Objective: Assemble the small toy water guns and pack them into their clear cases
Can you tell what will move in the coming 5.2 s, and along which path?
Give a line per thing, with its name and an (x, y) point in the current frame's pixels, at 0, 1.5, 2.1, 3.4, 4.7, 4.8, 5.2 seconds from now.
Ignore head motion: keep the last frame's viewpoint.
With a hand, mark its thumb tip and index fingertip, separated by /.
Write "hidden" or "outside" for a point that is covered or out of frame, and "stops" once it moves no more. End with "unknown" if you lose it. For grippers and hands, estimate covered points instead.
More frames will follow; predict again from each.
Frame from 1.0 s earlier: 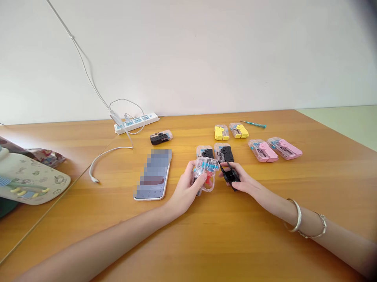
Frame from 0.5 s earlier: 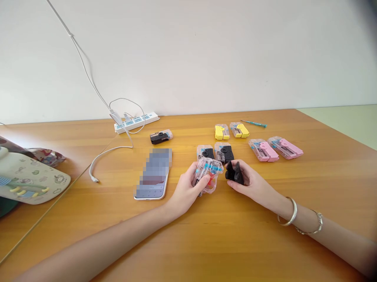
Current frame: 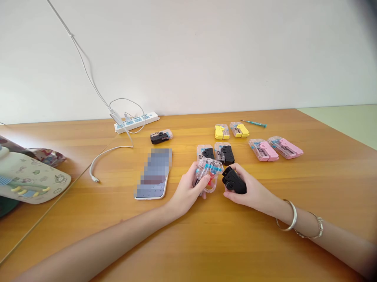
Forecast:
clear water gun body: (208, 174) (213, 182) (213, 183) (224, 213) (224, 206) (225, 205) (219, 187)
black water gun grip: (234, 181) (233, 193) (233, 195) (240, 193) (235, 190) (236, 192) (240, 186)
small black round cap: hidden hidden hidden hidden (228, 183) (228, 183) (222, 174)
left hand: (210, 174)/(210, 173) (216, 187)/(211, 186) (216, 188)/(210, 189) (220, 198)/(220, 193) (219, 193)/(221, 193) (219, 193)/(221, 193) (217, 188)/(217, 186)
right hand: (223, 193)/(225, 177) (225, 194)/(215, 182) (224, 196)/(215, 184) (237, 194)/(227, 194) (231, 198)/(225, 193) (229, 200)/(226, 192) (240, 191)/(224, 180)

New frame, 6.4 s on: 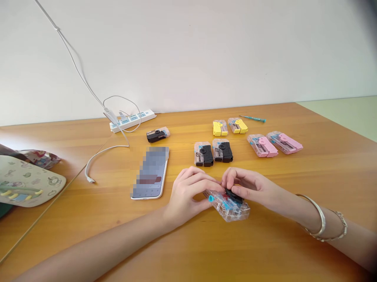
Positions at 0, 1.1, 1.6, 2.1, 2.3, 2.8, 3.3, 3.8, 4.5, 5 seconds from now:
clear water gun body: (226, 206) (220, 206) (223, 211) (224, 207) (221, 196) (218, 196) (223, 208) (228, 211) (230, 213) (224, 207)
black water gun grip: (234, 197) (232, 188) (235, 190) (233, 190) (228, 180) (223, 177) (229, 185) (233, 192) (235, 195) (231, 189)
small black round cap: hidden (224, 184) (225, 199) (226, 218) (226, 226) (226, 226) (237, 176) (226, 175) (227, 178) hidden
left hand: (223, 198)/(223, 193) (217, 191)/(219, 190) (220, 194)/(222, 196) (221, 195)/(224, 194) (214, 188)/(219, 186) (216, 192)/(215, 185) (221, 195)/(220, 196) (222, 197)/(225, 197) (224, 202)/(227, 200) (221, 196)/(222, 192)
right hand: (231, 189)/(229, 191) (235, 187)/(232, 188) (233, 197)/(227, 188) (234, 175)/(228, 178) (237, 176)/(232, 174) (233, 228)/(227, 213) (236, 181)/(238, 181) (235, 184)/(229, 187) (232, 191)/(228, 193) (237, 216)/(225, 187)

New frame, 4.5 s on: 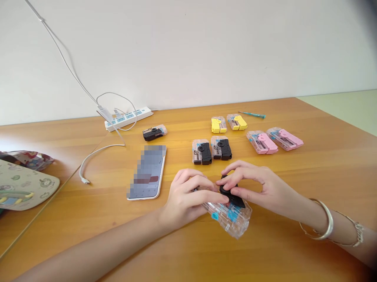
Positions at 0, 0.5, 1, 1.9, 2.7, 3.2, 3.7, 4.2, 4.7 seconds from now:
clear water gun body: (228, 215) (221, 208) (216, 188) (212, 177) (211, 179) (214, 179) (216, 180) (214, 176) (213, 182)
black water gun grip: (233, 196) (229, 189) (225, 197) (229, 192) (232, 191) (234, 186) (233, 187) (238, 185) (244, 186)
left hand: (222, 203)/(225, 201) (219, 197)/(220, 193) (217, 193)/(215, 184) (217, 190)/(213, 164) (217, 191)/(213, 163) (222, 202)/(213, 162) (224, 205)/(208, 160) (220, 195)/(214, 160) (218, 199)/(222, 168)
right hand: (230, 192)/(226, 193) (236, 218)/(223, 188) (230, 198)/(223, 186) (222, 189)/(222, 169) (223, 188)/(224, 171) (227, 179)/(224, 161) (227, 178)/(223, 162) (227, 175)/(218, 163) (231, 184)/(219, 176)

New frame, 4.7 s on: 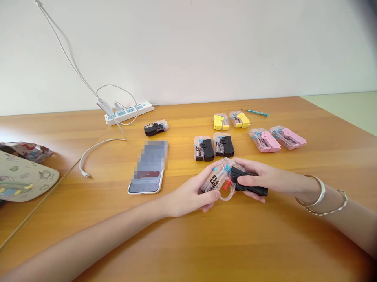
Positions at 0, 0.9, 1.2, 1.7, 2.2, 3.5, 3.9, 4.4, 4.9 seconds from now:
clear water gun body: (216, 177) (234, 221) (239, 231) (241, 234) (242, 239) (218, 169) (213, 166) (224, 167) (241, 137)
black water gun grip: (248, 182) (252, 203) (257, 219) (260, 224) (258, 223) (230, 182) (223, 178) (238, 175) (250, 139)
left hand: (222, 194)/(226, 164) (222, 196)/(225, 209) (218, 218)/(235, 231) unknown
right hand: (235, 179)/(222, 172) (253, 204)/(244, 213) (258, 212)/(241, 206) (257, 222)/(240, 207) (258, 219)/(252, 238) (226, 181)/(218, 171) (227, 178)/(229, 153) (227, 182)/(222, 146) (242, 151)/(236, 131)

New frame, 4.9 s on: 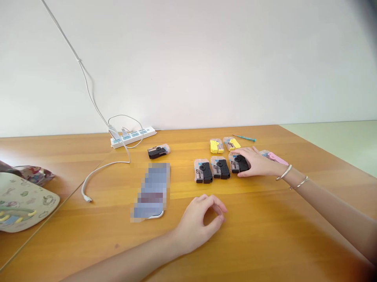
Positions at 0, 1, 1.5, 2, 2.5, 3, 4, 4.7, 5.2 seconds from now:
clear water gun body: (216, 166) (217, 168) (212, 206) (208, 211) (213, 216) (213, 217) (228, 222) (225, 239) (219, 234)
black water gun grip: (224, 168) (224, 170) (225, 213) (232, 208) (227, 194) (225, 199) (243, 195) (239, 186) (228, 200)
left hand: (220, 218)/(225, 217) (219, 219)/(228, 218) (212, 196)/(211, 185) (211, 192)/(215, 184) (216, 202)/(218, 189) (216, 199)/(218, 193) (226, 207)/(224, 188) (228, 232)/(228, 213) (219, 211)/(216, 196)
right hand: (237, 174)/(231, 155) (223, 181)/(214, 160) (221, 224)/(213, 184) (240, 230)/(214, 186) (235, 197)/(219, 181) (227, 204)/(215, 191) (234, 195)/(220, 189) (237, 187)/(227, 182) (229, 202)/(229, 201)

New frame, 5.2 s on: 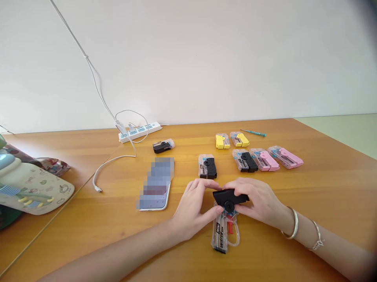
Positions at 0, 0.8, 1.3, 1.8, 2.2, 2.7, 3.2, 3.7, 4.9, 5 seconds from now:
black water gun grip: (230, 197) (216, 186) (210, 183) (206, 187) (213, 184) (215, 208) (217, 199) (216, 202) (212, 206) (211, 205)
small black round cap: hidden (220, 193) (216, 189) (221, 185) (225, 182) (219, 177) stops
left hand: (222, 207)/(220, 192) (220, 198)/(230, 203) (214, 194)/(219, 204) (209, 192)/(213, 200) (213, 196)/(227, 201) (219, 204)/(228, 202) (209, 196)/(222, 204) (220, 202)/(220, 209) (217, 199)/(207, 213) (215, 196)/(204, 211)
right hand: (233, 198)/(233, 198) (230, 198)/(223, 192) (221, 193)/(219, 191) (215, 186)/(216, 190) (229, 180)/(226, 182) (228, 199)/(216, 197) (227, 194)/(218, 190) (228, 198)/(223, 194) (225, 201)/(225, 204) (224, 200)/(224, 205)

